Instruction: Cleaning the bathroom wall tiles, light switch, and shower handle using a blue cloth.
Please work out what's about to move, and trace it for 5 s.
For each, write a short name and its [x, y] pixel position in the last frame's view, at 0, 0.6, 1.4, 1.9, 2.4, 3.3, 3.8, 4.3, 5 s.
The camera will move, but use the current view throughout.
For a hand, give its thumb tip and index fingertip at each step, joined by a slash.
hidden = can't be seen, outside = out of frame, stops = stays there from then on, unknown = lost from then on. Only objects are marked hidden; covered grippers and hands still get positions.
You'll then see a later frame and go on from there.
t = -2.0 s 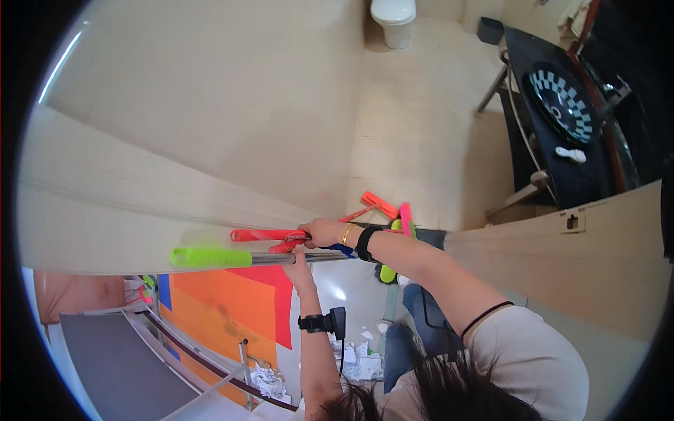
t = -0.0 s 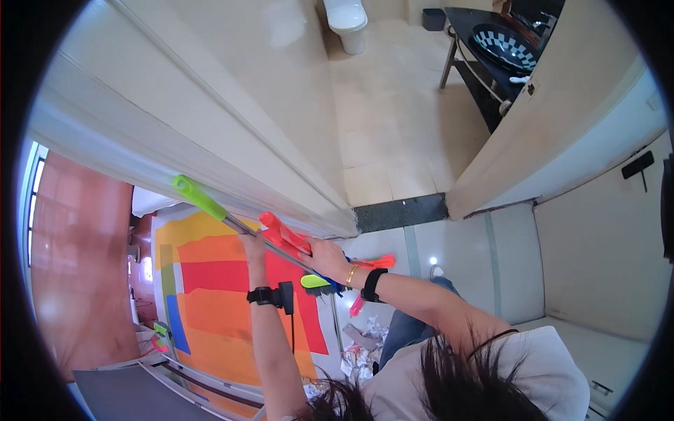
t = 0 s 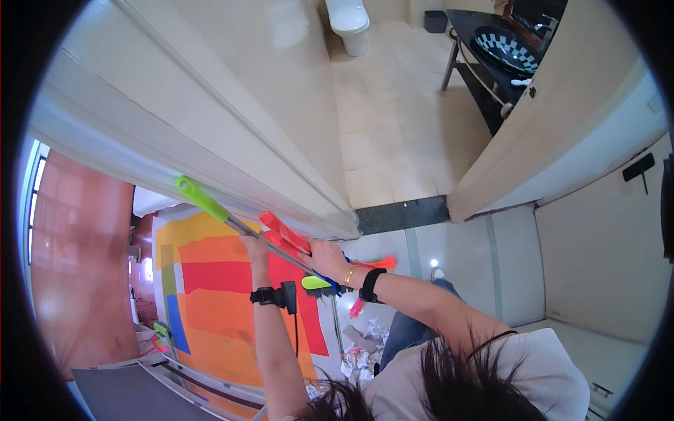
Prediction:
blue cloth: [335, 285] [303, 249] [319, 240] [268, 205] [253, 179] [224, 169] [254, 189] [238, 144] [207, 135]
green broom with metal pole: [265, 244] [252, 240] [332, 266] stops
pair of red-handled brooms: [322, 256] [289, 237] [336, 202] stops
left hand: [261, 229]/[246, 229] [264, 243]/[238, 238] [303, 221]/[294, 220] [241, 212]/[235, 206] [251, 185]/[224, 171] [243, 154]/[187, 141] [223, 154]/[172, 146] [239, 141]/[201, 130] [257, 143]/[220, 149]
right hand: [301, 253]/[304, 241] [266, 242]/[277, 219] [314, 212]/[313, 214] [273, 170]/[277, 172] [261, 213]/[242, 190] [230, 207]/[221, 186] [261, 226]/[246, 203] [234, 173]/[217, 147] [219, 155]/[188, 136]

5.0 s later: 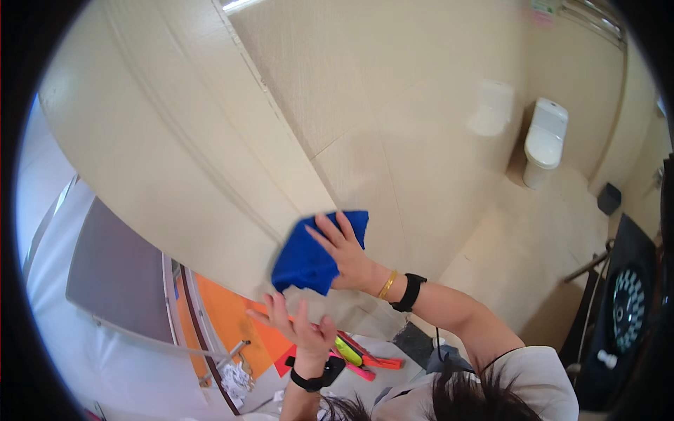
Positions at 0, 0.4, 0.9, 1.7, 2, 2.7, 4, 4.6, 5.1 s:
blue cloth: [315, 253] [332, 206] [361, 230] [397, 177] [410, 191] [400, 127] [392, 172] [393, 222] [395, 265]
left hand: [331, 317]/[306, 291] [382, 281]/[359, 260] [409, 254]/[403, 224] [417, 189]/[385, 171] [458, 193]/[430, 182] [413, 129]/[409, 107] [389, 170]/[366, 154] [392, 226]/[378, 225] [395, 265]/[385, 270]
right hand: [312, 274]/[297, 245] [324, 228]/[315, 209] [366, 251]/[355, 237] [410, 183]/[401, 179] [418, 194]/[403, 193] [421, 131]/[410, 122] [401, 174]/[386, 161] [412, 222]/[397, 220] [407, 266]/[397, 265]

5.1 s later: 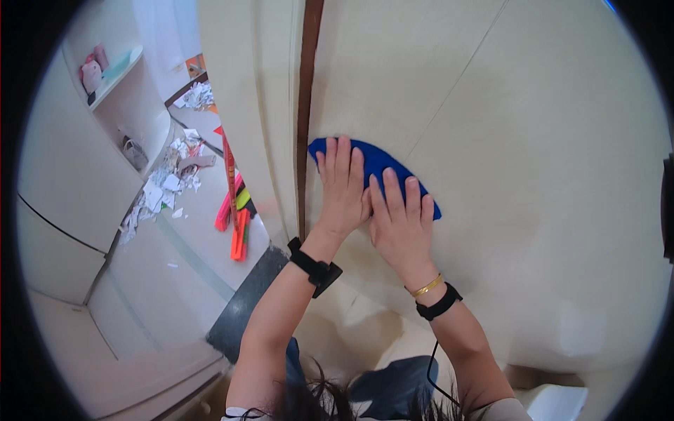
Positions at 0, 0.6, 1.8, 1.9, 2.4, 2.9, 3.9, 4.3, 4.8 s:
blue cloth: [374, 174] [369, 228] [494, 206] [558, 200] [444, 276] [554, 247] [589, 280] [589, 294] [508, 311]
left hand: [373, 178]/[357, 143] [367, 230]/[354, 209] [490, 213]/[509, 182] [556, 195]/[588, 161] [438, 281]/[446, 263] [539, 266]/[568, 244] [569, 296]/[599, 290] [572, 310]/[598, 306] [498, 326]/[520, 320]
right hand: [378, 206]/[374, 174] [376, 253]/[373, 233] [489, 238]/[505, 219] [560, 221]/[583, 202] [444, 293]/[449, 280] [537, 271]/[558, 259] [568, 295]/[589, 291] [573, 308]/[592, 304] [490, 318]/[510, 314]

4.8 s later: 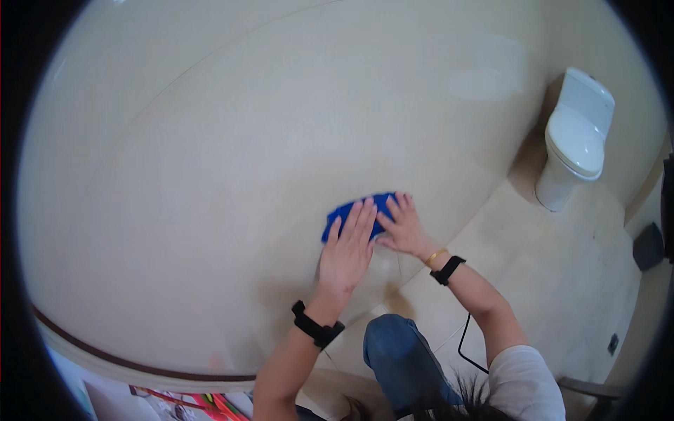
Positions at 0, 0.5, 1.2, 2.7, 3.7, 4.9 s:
blue cloth: [361, 216] [264, 195] [227, 272] [231, 355] [264, 338] [300, 328]
left hand: [372, 239]/[372, 205] [291, 227]/[272, 180] [253, 291]/[223, 270] [237, 360]/[220, 359] [271, 339]/[257, 345] [319, 319]/[291, 333]
right hand: [375, 237]/[374, 209] [300, 230]/[292, 187] [262, 288]/[239, 270] [252, 353]/[237, 351] [288, 337]/[270, 335] [324, 324]/[303, 328]

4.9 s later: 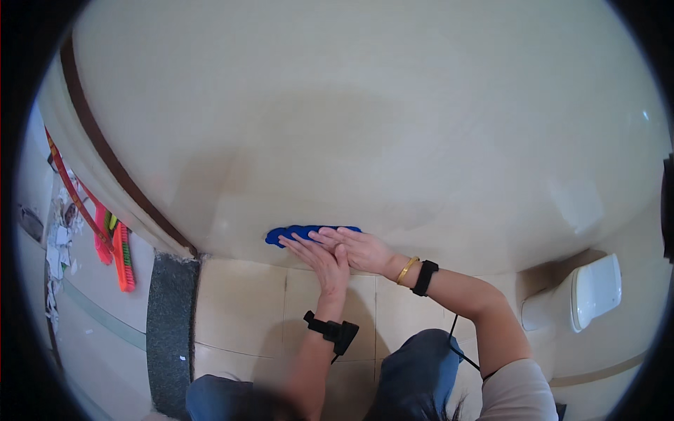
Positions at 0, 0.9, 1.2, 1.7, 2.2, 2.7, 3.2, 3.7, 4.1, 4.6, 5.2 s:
blue cloth: [311, 234] [392, 241] [466, 201] [448, 232] [575, 172] [562, 175] [602, 152] [591, 168] [600, 174] [519, 228] [560, 205]
left hand: [347, 243]/[294, 231] [409, 265]/[391, 235] [480, 242]/[479, 199] [435, 256]/[446, 236] [560, 197]/[580, 184] [545, 203]/[571, 183] [588, 174]/[607, 160] [578, 186]/[596, 176] [588, 192]/[603, 181] [509, 242]/[526, 233] [548, 225]/[565, 214]
right hand: [338, 252]/[316, 237] [405, 262]/[402, 243] [465, 235]/[476, 209] [441, 251]/[451, 236] [549, 193]/[573, 184] [541, 194]/[566, 181] [585, 168]/[604, 160] [571, 182]/[591, 178] [583, 188]/[600, 184] [494, 235]/[516, 233] [540, 212]/[557, 210]

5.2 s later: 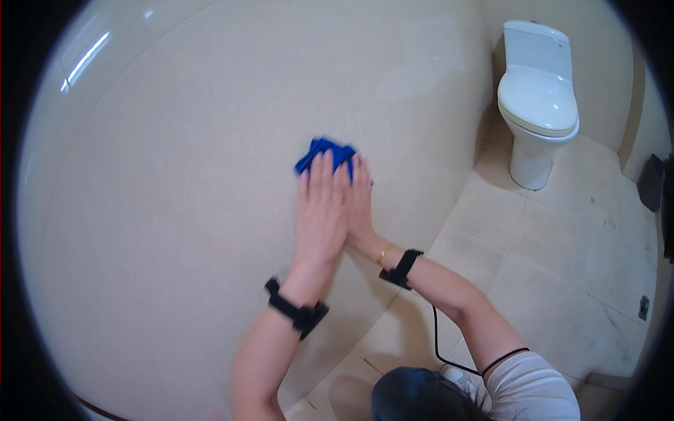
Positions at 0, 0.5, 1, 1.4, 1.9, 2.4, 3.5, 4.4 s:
blue cloth: [330, 161] [307, 63] [220, 133] outside [168, 37] hidden hidden outside
left hand: [344, 199]/[338, 163] [332, 111]/[321, 63] [224, 181]/[212, 109] outside [172, 50]/[159, 33] unknown
right hand: [331, 195]/[342, 163] [288, 123]/[320, 83] [205, 191]/[237, 137] outside [154, 74]/[173, 20] unknown

